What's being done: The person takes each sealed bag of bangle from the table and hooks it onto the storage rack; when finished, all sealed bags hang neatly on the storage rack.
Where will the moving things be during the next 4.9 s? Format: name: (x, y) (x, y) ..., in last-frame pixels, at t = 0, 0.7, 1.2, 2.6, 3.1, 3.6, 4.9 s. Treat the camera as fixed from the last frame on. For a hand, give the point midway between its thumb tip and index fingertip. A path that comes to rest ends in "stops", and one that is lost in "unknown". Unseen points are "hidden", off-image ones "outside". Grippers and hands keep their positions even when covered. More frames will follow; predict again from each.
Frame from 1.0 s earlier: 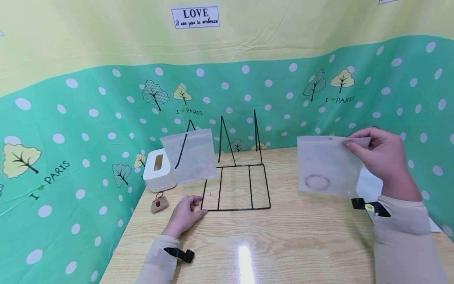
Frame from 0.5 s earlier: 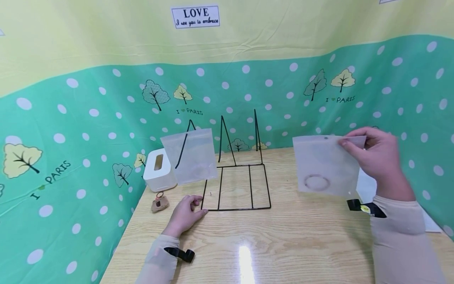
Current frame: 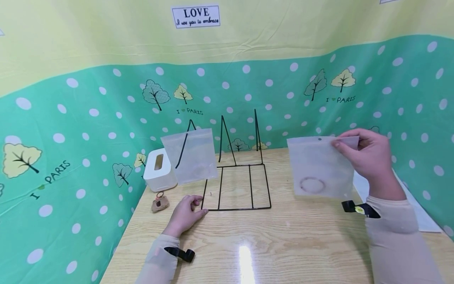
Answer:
translucent sealed bag with bangle: (321, 167) (312, 165) (303, 168) (295, 168) (279, 174) (266, 176) (246, 182)
left hand: (202, 206) (202, 206) (202, 206) (201, 205) (202, 205) (201, 206) (216, 203)
right hand: (338, 140) (330, 140) (322, 144) (315, 144) (298, 149) (284, 150) (260, 159)

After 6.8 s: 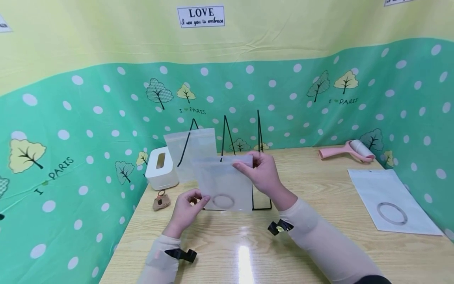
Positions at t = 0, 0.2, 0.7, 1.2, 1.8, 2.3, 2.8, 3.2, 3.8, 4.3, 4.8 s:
translucent sealed bag with bangle: (226, 184) (225, 183) (224, 176) (225, 170) (225, 160) (226, 155) stops
left hand: (205, 200) (204, 198) (203, 193) (202, 182) (203, 172) (204, 165) (205, 164) (204, 163) (204, 163) (204, 165) (201, 169)
right hand: (234, 165) (234, 163) (239, 160) (242, 154) (240, 141) (240, 136) (240, 134) (240, 134) (241, 135) (246, 138) (258, 140)

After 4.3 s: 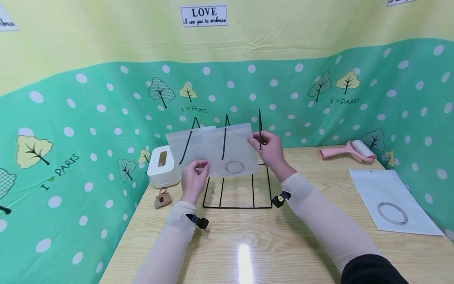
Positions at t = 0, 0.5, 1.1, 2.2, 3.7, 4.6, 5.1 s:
translucent sealed bag with bangle: (392, 200) (392, 200) (392, 200) (392, 200) (392, 200) (385, 198) (381, 198)
left hand: (205, 164) (203, 167) (201, 180) (205, 198) (205, 201) stops
right hand: (247, 137) (259, 140) (282, 148) (336, 150) (373, 160) (379, 165) (376, 170)

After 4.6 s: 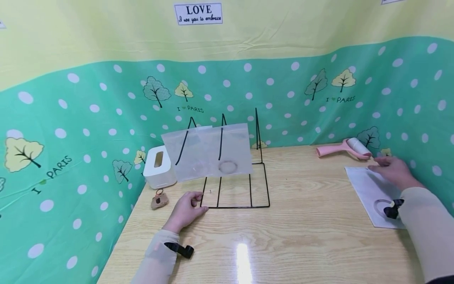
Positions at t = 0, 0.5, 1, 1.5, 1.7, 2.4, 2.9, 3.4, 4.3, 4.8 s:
translucent sealed bag with bangle: (382, 196) (377, 196) (372, 201) (364, 202) (360, 201) (346, 194) (336, 189) (330, 182) (328, 168) (318, 169)
right hand: (374, 163) (372, 168) (366, 172) (357, 173) (354, 172) (347, 166) (343, 158) (347, 151) (356, 143) (349, 142)

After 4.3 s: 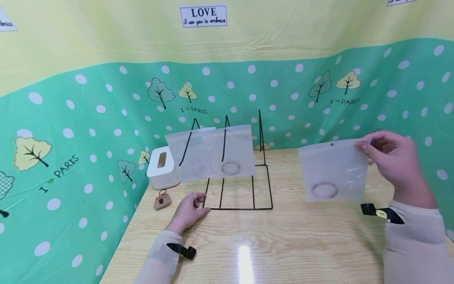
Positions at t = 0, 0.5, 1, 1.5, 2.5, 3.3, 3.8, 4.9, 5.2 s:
translucent sealed bag with bangle: (334, 170) (324, 171) (317, 172) (308, 171) (289, 175) (270, 179) (264, 180) (260, 168) (260, 163)
left hand: (205, 203) (205, 203) (205, 203) (205, 203) (219, 201) (238, 205) (240, 208) (237, 189) (237, 183)
right hand: (362, 145) (355, 144) (348, 145) (339, 143) (317, 148) (295, 155) (289, 156) (282, 146) (281, 140)

